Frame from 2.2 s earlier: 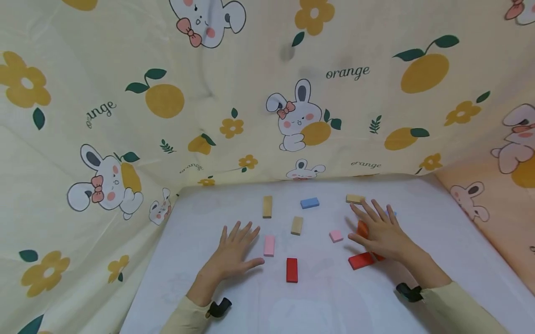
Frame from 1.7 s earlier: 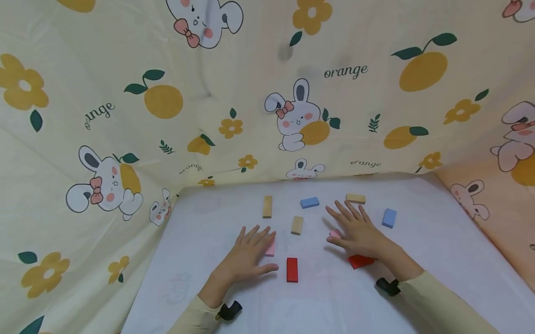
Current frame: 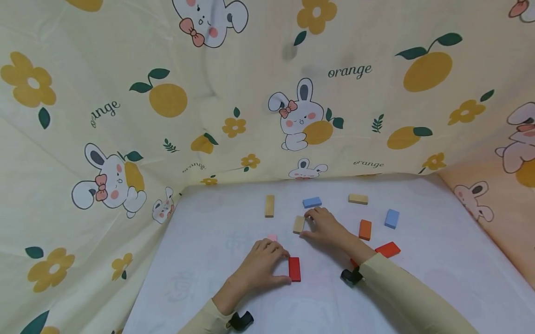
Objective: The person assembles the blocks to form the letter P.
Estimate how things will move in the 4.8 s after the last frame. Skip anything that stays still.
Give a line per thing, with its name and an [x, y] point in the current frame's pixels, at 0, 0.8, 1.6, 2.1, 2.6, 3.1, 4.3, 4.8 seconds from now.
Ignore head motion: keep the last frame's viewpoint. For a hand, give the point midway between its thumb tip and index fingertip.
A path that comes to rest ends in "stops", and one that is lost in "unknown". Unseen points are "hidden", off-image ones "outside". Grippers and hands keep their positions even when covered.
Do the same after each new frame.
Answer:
red rectangular block: [294, 269] [295, 275] [296, 284] stops
plain wooden block: [299, 225] [298, 233] [298, 253] [296, 256] [295, 257] stops
left hand: [295, 268] [295, 275] [297, 285] [297, 285] [297, 284] stops
right hand: [307, 226] [306, 235] [306, 255] [304, 256] [304, 258] [304, 259] [304, 259] [301, 250]

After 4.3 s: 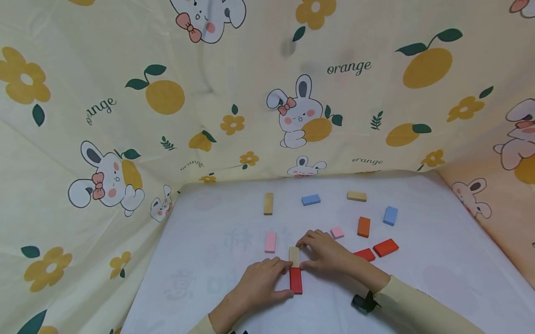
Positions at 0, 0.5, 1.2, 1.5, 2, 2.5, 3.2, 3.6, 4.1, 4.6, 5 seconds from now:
pink rectangular block: [270, 242] [270, 242] [270, 242] [270, 242] [270, 242] [271, 241] [286, 234] [292, 236] stops
right hand: [303, 257] [300, 247] [286, 240] [282, 241] [279, 242] [278, 242] [293, 236] [300, 237] stops

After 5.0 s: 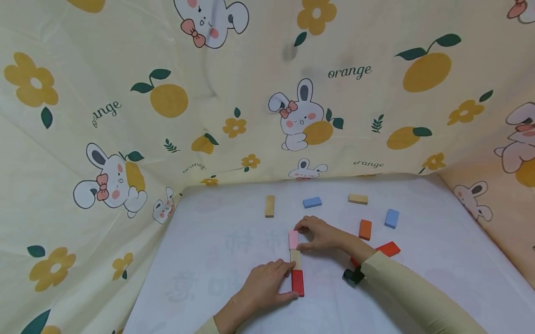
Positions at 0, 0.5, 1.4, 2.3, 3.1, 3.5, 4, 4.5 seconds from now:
left hand: [302, 280] [302, 276] [300, 261] stops
right hand: [301, 240] [302, 239] [318, 212] [318, 208] [315, 206] [314, 206] [313, 206] [310, 209]

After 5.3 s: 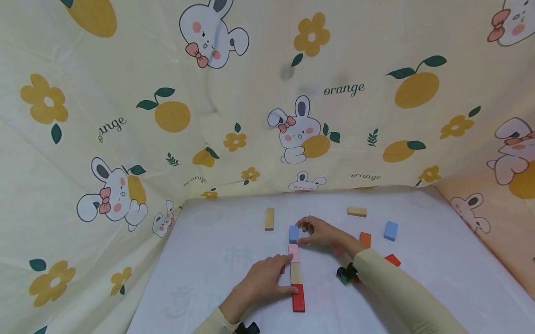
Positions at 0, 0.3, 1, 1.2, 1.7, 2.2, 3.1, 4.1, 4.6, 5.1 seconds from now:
plain wooden block: [269, 219] [269, 219] [269, 219] [269, 219] [269, 219] [269, 219] [269, 219] [269, 219] [271, 219] [280, 216]
right hand: [301, 234] [301, 235] [299, 234] [299, 234] [299, 234] [299, 228] [285, 219] [278, 217] [278, 219] [287, 215]

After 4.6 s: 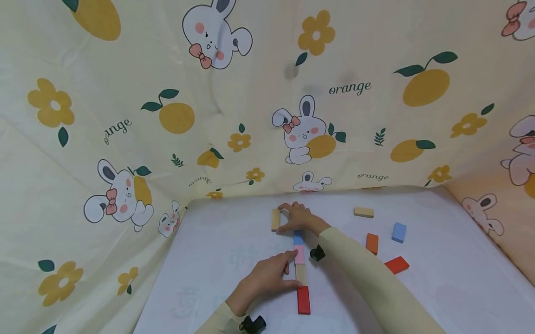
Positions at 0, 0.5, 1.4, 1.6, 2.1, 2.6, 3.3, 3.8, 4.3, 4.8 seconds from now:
plain wooden block: [276, 220] [285, 216] [297, 217] stops
right hand: [283, 219] [292, 216] [304, 217] [303, 217] [304, 217] [305, 215] [334, 211] [356, 210] [372, 212] [372, 213]

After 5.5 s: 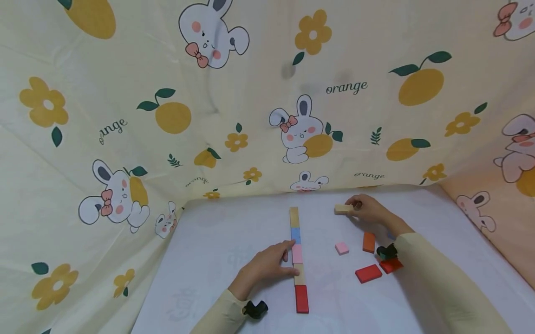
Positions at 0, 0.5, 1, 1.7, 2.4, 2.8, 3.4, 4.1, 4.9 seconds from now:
plain wooden block: [344, 210] [329, 209] [317, 210] [309, 210] stops
right hand: [351, 209] [336, 209] [324, 209] [316, 209] [314, 210] [314, 208] [331, 207] [365, 215] [399, 229]

